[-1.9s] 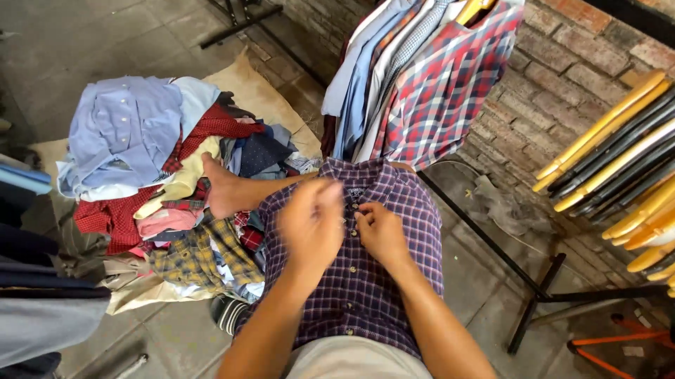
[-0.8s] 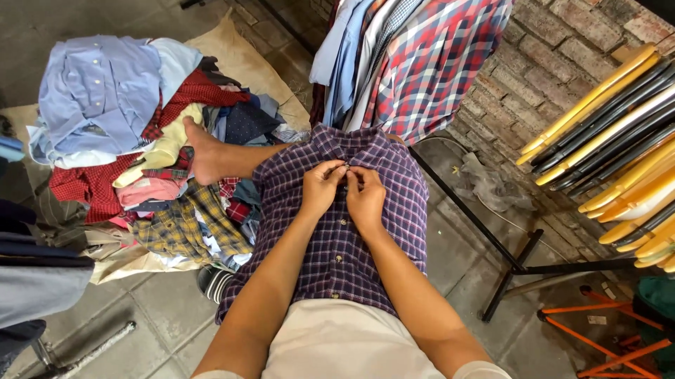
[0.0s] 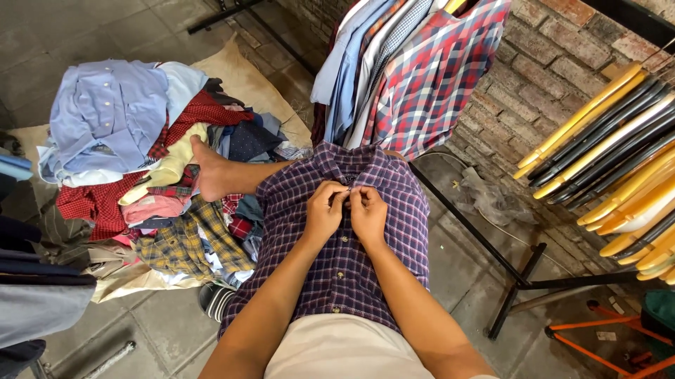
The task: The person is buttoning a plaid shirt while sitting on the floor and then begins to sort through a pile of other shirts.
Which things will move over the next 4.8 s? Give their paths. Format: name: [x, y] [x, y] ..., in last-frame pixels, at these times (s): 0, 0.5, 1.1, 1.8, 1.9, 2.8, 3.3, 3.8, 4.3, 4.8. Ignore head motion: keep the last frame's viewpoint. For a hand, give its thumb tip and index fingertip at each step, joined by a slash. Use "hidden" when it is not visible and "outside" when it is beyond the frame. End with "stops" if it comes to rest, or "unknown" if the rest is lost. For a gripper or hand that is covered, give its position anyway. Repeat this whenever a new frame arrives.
left hand: [347, 191]/[349, 191] [343, 183]/[344, 184] [352, 210]/[343, 215] [315, 307]/[308, 310] [353, 277]/[345, 282] [359, 200]/[356, 202] [345, 202]/[351, 206] [354, 206]/[351, 209] [352, 202]/[349, 206] [361, 213]/[356, 212]
right hand: [355, 191]/[352, 191] [347, 203]/[347, 182] [352, 220]/[355, 213] [349, 214]/[361, 212] [348, 217]/[357, 216] [358, 209]/[360, 204] [349, 209]/[351, 208] [359, 206]/[358, 203] [353, 237]/[363, 232] [361, 209]/[373, 207]

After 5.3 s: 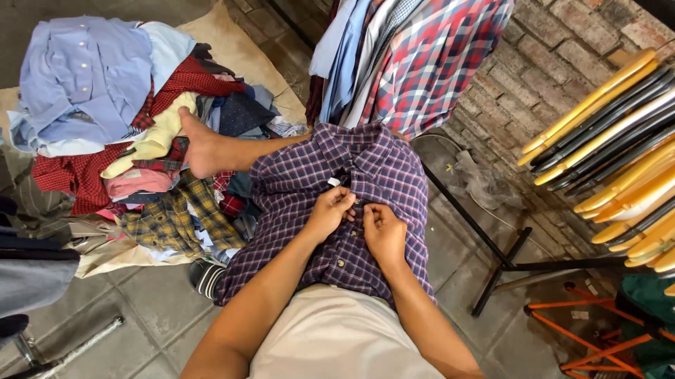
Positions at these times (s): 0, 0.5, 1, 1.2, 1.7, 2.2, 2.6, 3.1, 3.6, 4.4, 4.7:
left hand: [352, 197]/[354, 198] [355, 204]/[355, 196] [357, 207]/[357, 200] [358, 210]/[357, 205] [356, 213]/[351, 214] [354, 197]/[351, 198] [361, 209]/[361, 206] [353, 198]/[355, 197] [350, 200]/[357, 206] [357, 203]/[352, 205] [361, 206]/[358, 206]
right hand: [368, 210]/[367, 210] [362, 210]/[366, 212] [367, 210]/[367, 211] [367, 211]/[365, 211] [361, 212]/[360, 211] [358, 226]/[367, 226] [363, 197]/[373, 198] [365, 216]/[366, 216] [355, 209]/[360, 206] [357, 214]/[356, 200] [363, 211]/[363, 203]

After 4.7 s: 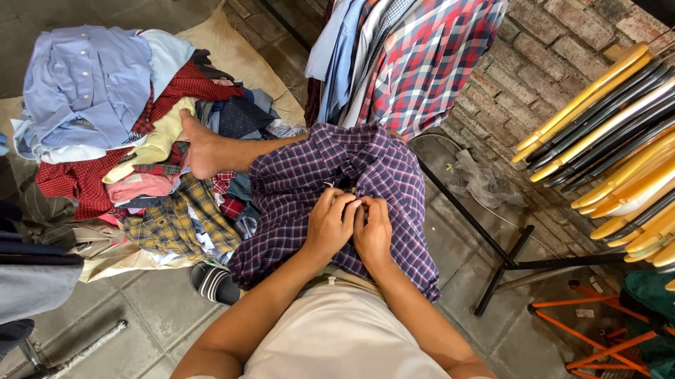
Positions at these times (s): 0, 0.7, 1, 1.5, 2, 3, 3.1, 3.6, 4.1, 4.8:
purple plaid shirt: [336, 203] [342, 194] [343, 194] [347, 193] [346, 194] [346, 195] [345, 194] [344, 196] [345, 200] [355, 205]
left hand: [358, 202]/[355, 202] [371, 201]/[362, 199] [340, 188]/[344, 189] [353, 197]/[352, 197] [349, 202]/[347, 200] [354, 199]/[351, 198] [352, 199]/[350, 199] [358, 209]/[354, 206] [350, 224]/[346, 227] [353, 220]/[356, 222]
right hand: [361, 207]/[361, 199] [391, 169]/[392, 169] [350, 206]/[354, 203] [356, 203]/[357, 202] [356, 203]/[356, 200] [354, 207]/[357, 199] [351, 209]/[358, 200] [370, 209]/[377, 206] [355, 211]/[362, 201] [361, 221]/[359, 220]

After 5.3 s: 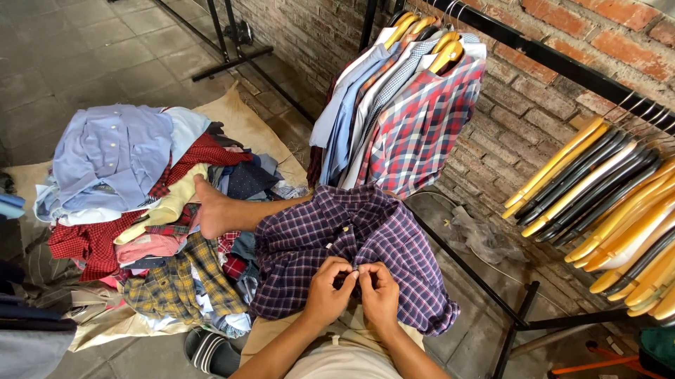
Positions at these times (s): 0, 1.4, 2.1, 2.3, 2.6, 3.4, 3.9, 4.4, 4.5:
purple plaid shirt: [350, 256] [351, 253] [351, 253] [352, 254] [351, 254] [348, 250] [347, 241] [349, 243] [352, 243]
left hand: [355, 276]/[352, 273] [341, 279]/[341, 278] [351, 288]/[351, 284] [352, 285]/[348, 282] [347, 285]/[347, 279] [345, 269]/[344, 264] [341, 277]/[328, 259] [339, 279]/[340, 264] [347, 279]/[348, 268]
right hand: [361, 271]/[359, 272] [354, 294]/[359, 290] [357, 284]/[359, 285] [355, 285]/[355, 283] [355, 283]/[354, 285] [349, 283]/[352, 275] [358, 277]/[365, 275] [364, 290]/[372, 284] [372, 284]/[376, 283]

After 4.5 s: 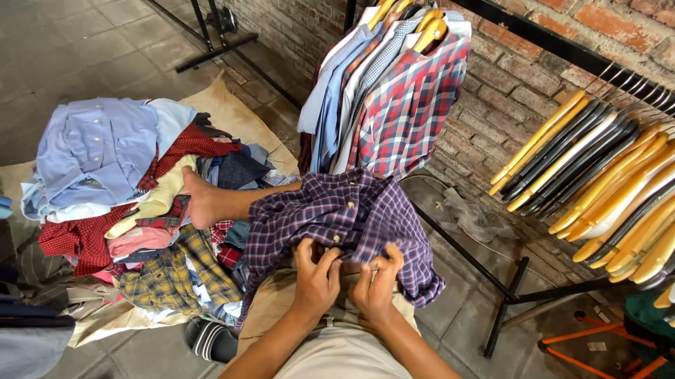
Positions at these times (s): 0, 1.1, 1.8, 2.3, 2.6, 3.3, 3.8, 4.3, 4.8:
purple plaid shirt: [344, 226] [338, 226] [341, 224] [340, 224] [342, 224] [339, 229] [348, 221] [346, 297] [333, 283]
left hand: [339, 262]/[340, 251] [348, 246]/[345, 242] [346, 265]/[347, 262] [340, 257]/[346, 260] [339, 258]/[344, 257] [337, 249]/[337, 245] [219, 232]/[215, 220] unknown
right hand: [365, 265]/[369, 264] [358, 246]/[355, 237] [352, 254]/[351, 245] [349, 257]/[347, 255] [348, 258]/[348, 256] [343, 262]/[345, 251] [496, 234]/[497, 228] [614, 328]/[632, 325] [352, 300]/[357, 276]

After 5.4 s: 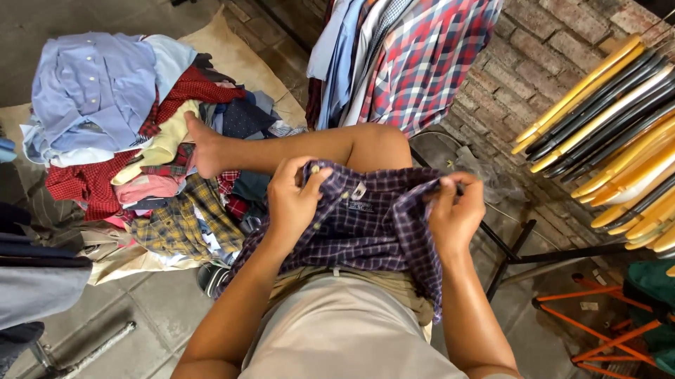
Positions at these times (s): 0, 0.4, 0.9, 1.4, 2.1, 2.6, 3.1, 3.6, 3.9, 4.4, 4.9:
purple plaid shirt: [353, 221] [343, 203] [343, 205] [336, 202] [332, 203] [328, 201] [327, 205] [332, 212] [335, 211] [349, 222] [339, 229]
small white tag: [359, 191] [359, 191] [359, 191] [362, 180] [349, 167] [333, 163] [369, 176] [530, 171] [442, 199] hidden hidden
left hand: [327, 170]/[315, 158] [352, 184]/[341, 160] [356, 183]/[355, 177] [353, 180]/[353, 173] [344, 180]/[342, 167] [347, 183]/[345, 181] [352, 192]/[341, 176] [184, 166]/[181, 163] [272, 195]/[258, 183] [284, 234]/[291, 212] [237, 223]/[242, 207]
right hand: [445, 178]/[446, 182] [367, 189]/[391, 163] [365, 186]/[368, 174] [366, 187]/[370, 191] [362, 179]/[365, 180] [352, 176]/[351, 178] [390, 191]/[386, 188] [549, 179]/[560, 183] [411, 202]/[413, 202] [426, 218]/[444, 192] [470, 236]/[481, 225]

